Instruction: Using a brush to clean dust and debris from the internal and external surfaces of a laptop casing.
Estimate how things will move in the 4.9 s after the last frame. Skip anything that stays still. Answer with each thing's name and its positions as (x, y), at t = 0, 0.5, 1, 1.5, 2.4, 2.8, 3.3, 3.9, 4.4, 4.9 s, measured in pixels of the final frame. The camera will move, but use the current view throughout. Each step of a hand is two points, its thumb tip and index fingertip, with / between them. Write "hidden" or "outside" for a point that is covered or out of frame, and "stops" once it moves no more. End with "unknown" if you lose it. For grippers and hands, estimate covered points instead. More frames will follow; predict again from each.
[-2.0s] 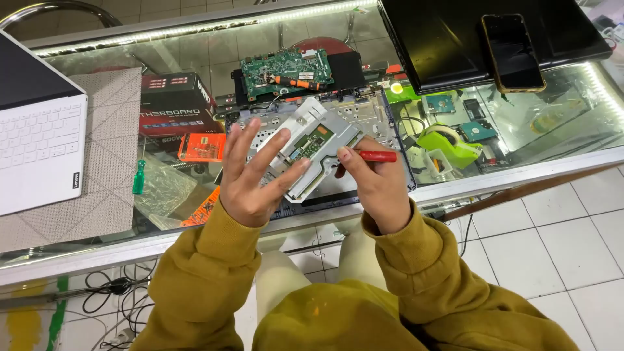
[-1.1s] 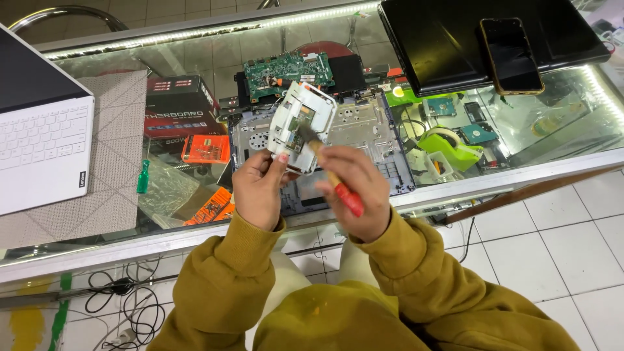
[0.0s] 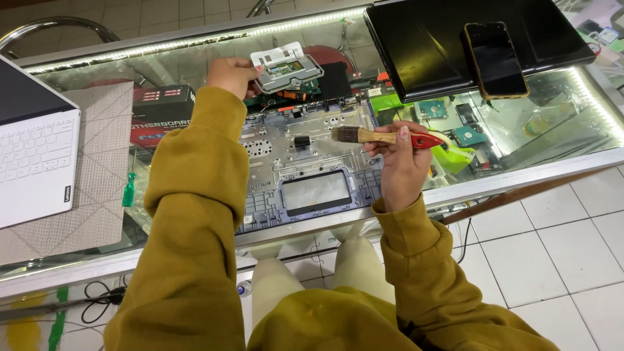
red-handled paintbrush: (386, 137) (391, 141) (343, 179) (281, 220) (304, 213) (323, 211) (307, 194) (332, 164) (332, 178) (322, 187)
silver touchpad module: (286, 68) (295, 82) (307, 81) stops
left hand: (263, 70)/(254, 67) (263, 70)/(263, 79) (227, 175)/(229, 163) (260, 197)/(260, 187) (263, 200)/(260, 194) stops
right hand: (404, 130)/(395, 123) (407, 133)/(394, 133) (343, 170)/(346, 171) (271, 230)/(266, 226) (302, 226)/(299, 222) (317, 219)/(318, 217) (300, 196)/(303, 193) (322, 149)/(329, 146) (326, 163)/(333, 163) (313, 173)/(321, 172)

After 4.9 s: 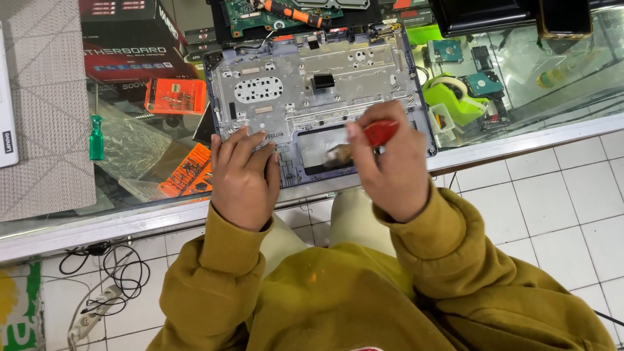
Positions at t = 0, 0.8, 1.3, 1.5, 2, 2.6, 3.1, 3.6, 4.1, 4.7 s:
red-handled paintbrush: (363, 142) (382, 136) (402, 126) (322, 170) (453, 99) (432, 119) (444, 129) (377, 174) (382, 158) (458, 141)
left hand: (274, 154)/(271, 148) (270, 154)/(272, 148) (272, 154)/(271, 149) (272, 153)/(270, 148) (271, 154)/(270, 149) (271, 154)/(269, 148) (294, 170)/(295, 164) (277, 182)/(274, 177) stops
right hand: (353, 124)/(363, 124) (368, 124)/(378, 125) (396, 111)/(404, 113) (305, 175)/(311, 169) (457, 89)/(455, 87) (414, 124)/(418, 112) (432, 127)/(439, 120) (357, 184)/(363, 169) (361, 163)/(360, 154) (453, 128)/(460, 126)

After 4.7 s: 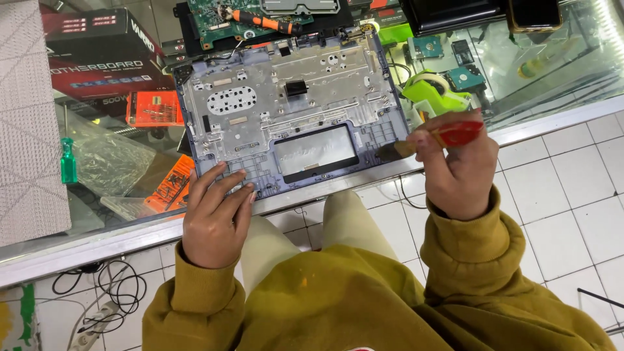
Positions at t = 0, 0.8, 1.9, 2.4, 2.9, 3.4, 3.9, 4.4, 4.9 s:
red-handled paintbrush: (429, 141) (345, 75) (309, 34) (337, 24) (346, 12) (345, 10) (373, 17) (432, 6) (428, 8)
gray laptop casing: (297, 114) (297, 114) (297, 114) (297, 114) (297, 114) (297, 114) (297, 114) (297, 132) (308, 131)
left hand: (252, 192)/(251, 188) (296, 118)/(299, 88) (288, 118)/(293, 105) (288, 121)/(294, 106) (293, 119)/(293, 102) (294, 119)/(293, 103) (291, 120)/(293, 103) (285, 136)/(288, 116) (333, 57)/(328, 54)
right hand: (423, 129)/(430, 126) (334, 72)/(339, 72) (302, 39)/(307, 33) (323, 22)/(332, 23) (328, 19)/(339, 28) (318, 14)/(328, 20) (355, 26)/(359, 38) (407, 12)/(410, 15) (408, 1)/(414, 8)

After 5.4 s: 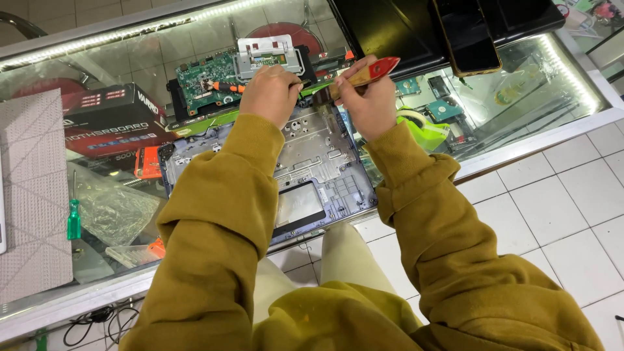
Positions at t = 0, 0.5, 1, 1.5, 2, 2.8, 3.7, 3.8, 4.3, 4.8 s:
red-handled paintbrush: (357, 80) (329, 80) (327, 86) (339, 87) (359, 87) (368, 103) (370, 114) (374, 113) (357, 116) (376, 134)
left hand: (298, 84)/(298, 86) (300, 84)/(299, 88) (300, 84)/(299, 84) (302, 88)/(302, 87) (303, 92)/(301, 90) (315, 204)/(299, 172) (317, 233)/(292, 197) stops
right hand: (337, 79)/(345, 78) (313, 82)/(323, 85) (312, 86)/(321, 90) (320, 91)/(329, 92) (343, 97)/(354, 105) (356, 107)/(360, 108) (354, 121)/(358, 123) (356, 119)/(353, 119) (339, 123)/(343, 124) (356, 140)/(359, 146)

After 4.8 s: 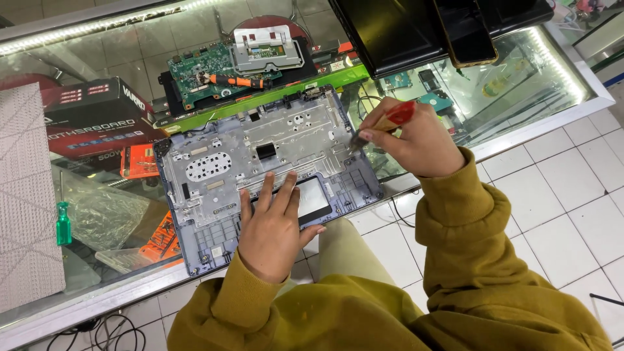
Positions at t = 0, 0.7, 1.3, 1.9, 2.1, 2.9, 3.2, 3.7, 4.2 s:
red-handled paintbrush: (383, 125) (394, 154) (412, 156) (402, 186) (417, 173) (266, 185) (251, 175) (244, 193) (230, 213)
left hand: (322, 229)/(295, 188) (322, 229)/(297, 188) (321, 228)/(295, 189) (323, 228)/(296, 190) (322, 226)/(295, 190) (254, 246)/(232, 229) (251, 251)/(232, 228) (250, 254)/(231, 233) (202, 256)/(202, 241)
right hand: (362, 131)/(365, 138) (373, 165)/(387, 177) (388, 159)/(393, 165) (373, 188)/(378, 188) (393, 168)/(396, 171) (246, 198)/(250, 190) (235, 175)/(250, 184) (223, 198)/(229, 194) (206, 223)/(216, 223)

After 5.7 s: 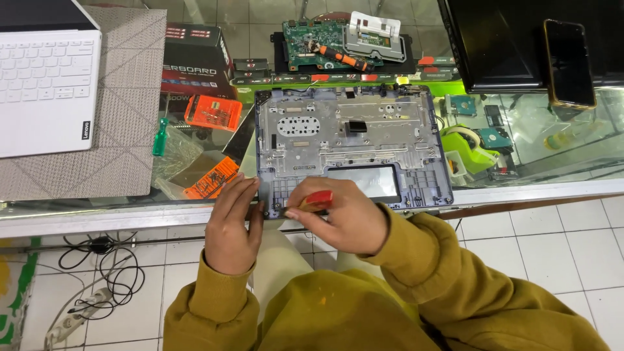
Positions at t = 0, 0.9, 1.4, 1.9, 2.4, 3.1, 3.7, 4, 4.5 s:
red-handled paintbrush: (308, 204) (284, 120) (273, 82) (295, 85) (310, 94) (301, 112) (267, 101) (268, 85) (303, 66)
right hand: (290, 208)/(292, 211) (265, 126)/(268, 129) (258, 88)/(265, 94) (277, 91)/(281, 99) (291, 97)/(292, 94) (282, 120)/(285, 122) (249, 109)/(260, 121) (254, 93)/(266, 103) (290, 75)/(303, 88)

